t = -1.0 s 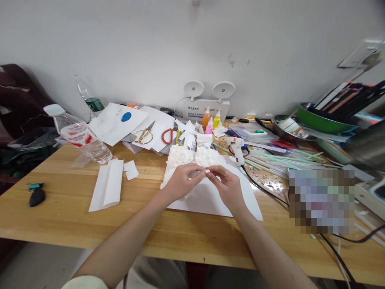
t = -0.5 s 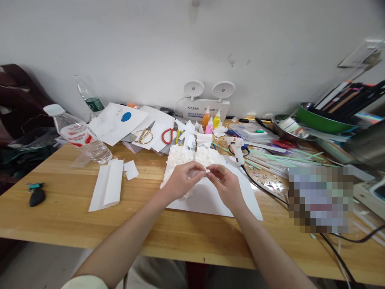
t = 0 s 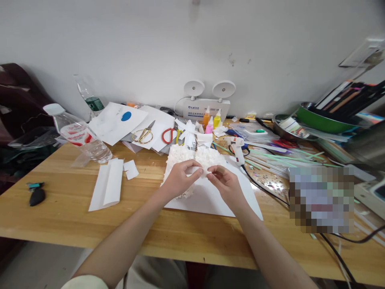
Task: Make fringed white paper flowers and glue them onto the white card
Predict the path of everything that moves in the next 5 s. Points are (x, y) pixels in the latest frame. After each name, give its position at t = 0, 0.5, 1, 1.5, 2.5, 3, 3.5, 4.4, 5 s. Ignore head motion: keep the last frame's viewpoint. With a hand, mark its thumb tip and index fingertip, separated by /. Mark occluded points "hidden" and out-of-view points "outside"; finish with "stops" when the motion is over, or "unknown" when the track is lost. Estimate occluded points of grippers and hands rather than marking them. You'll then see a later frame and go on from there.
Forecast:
left hand: (203, 170)/(203, 171) (205, 171)/(207, 172) (206, 172)/(210, 172) (204, 173)/(209, 163) (203, 172)/(206, 172) stops

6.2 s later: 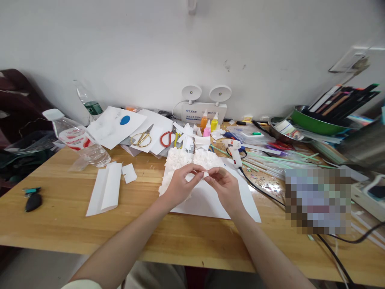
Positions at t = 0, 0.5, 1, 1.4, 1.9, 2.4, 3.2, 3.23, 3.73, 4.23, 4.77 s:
small white paper flower piece: (206, 174) (207, 172) (208, 171) (209, 173) (209, 173) (208, 173) (210, 173) (209, 173) (206, 173) (196, 165) (190, 159)
white hot glue gun: (234, 149) (234, 149) (234, 149) (234, 149) (234, 149) (234, 149) (234, 149) (234, 149) (234, 149) (234, 150) (247, 148)
left hand: (204, 173)/(206, 173) (204, 174)/(207, 169) (204, 175)/(207, 169) (209, 179)/(207, 175) (208, 181)/(207, 176) (207, 179)/(206, 176) (208, 182)/(207, 177) (209, 183)/(207, 176) (206, 176)/(204, 175) (198, 168)/(196, 168) (190, 161)/(189, 161)
right hand: (206, 177)/(208, 175) (208, 176)/(209, 172) (209, 175)/(210, 173) (210, 176)/(211, 172) (212, 175)/(212, 174) (212, 176)/(209, 169) (212, 176)/(210, 173) (212, 176)/(211, 174) (210, 177)/(210, 175) (230, 156)/(236, 153) (236, 156)/(236, 155)

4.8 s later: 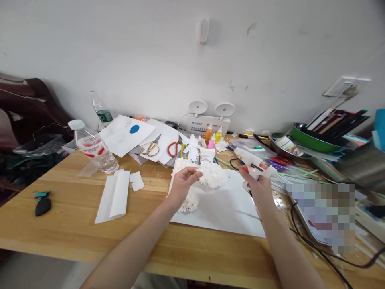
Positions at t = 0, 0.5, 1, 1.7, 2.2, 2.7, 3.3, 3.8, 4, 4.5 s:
white hot glue gun: (253, 163) (242, 180) (238, 183) stops
left hand: (200, 173)/(198, 173) (200, 171)/(199, 175) (203, 174)/(201, 178) stops
right hand: (242, 170)/(242, 168) (232, 187)/(232, 196) (228, 191)/(231, 199) (228, 194)/(231, 198) stops

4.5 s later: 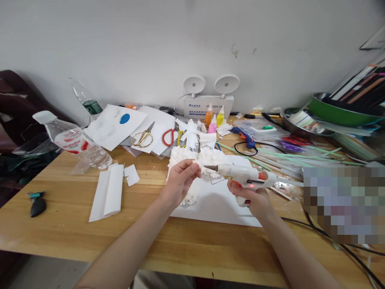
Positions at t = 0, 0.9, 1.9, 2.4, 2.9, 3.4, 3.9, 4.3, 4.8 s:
small white paper flower piece: (198, 163) (197, 163) (181, 152) (195, 169) hidden hidden hidden hidden hidden
white hot glue gun: (242, 174) (239, 171) (244, 144) stops
left hand: (197, 165)/(197, 171) (196, 164)/(197, 170) (180, 155)/(181, 156) (196, 174)/(197, 171) (183, 211)/(188, 214) (185, 202)/(188, 208) (186, 202)/(189, 204) (186, 202)/(190, 204) (185, 207)/(190, 203)
right hand: (231, 186)/(231, 189) (228, 183)/(230, 182) (237, 148)/(244, 149) (243, 155)/(256, 150) (243, 176)/(240, 174) (247, 175)/(244, 174) stops

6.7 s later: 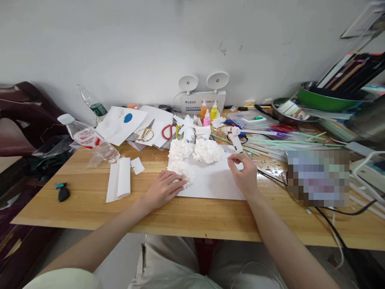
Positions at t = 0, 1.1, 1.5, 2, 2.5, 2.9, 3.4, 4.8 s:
thin wooden stick: hidden hidden hidden hidden hidden (271, 161) (203, 192) (201, 191)
left hand: (180, 188)/(187, 183) (175, 186)/(182, 183) (171, 184)/(178, 181) (171, 184)/(177, 181) (171, 183)/(177, 181) (172, 184)/(179, 181) (179, 190)/(188, 183) (180, 190)/(190, 185)
right hand: (232, 160)/(229, 160) (234, 159)/(233, 158) (254, 156)/(253, 155) (253, 162)/(254, 162) unknown

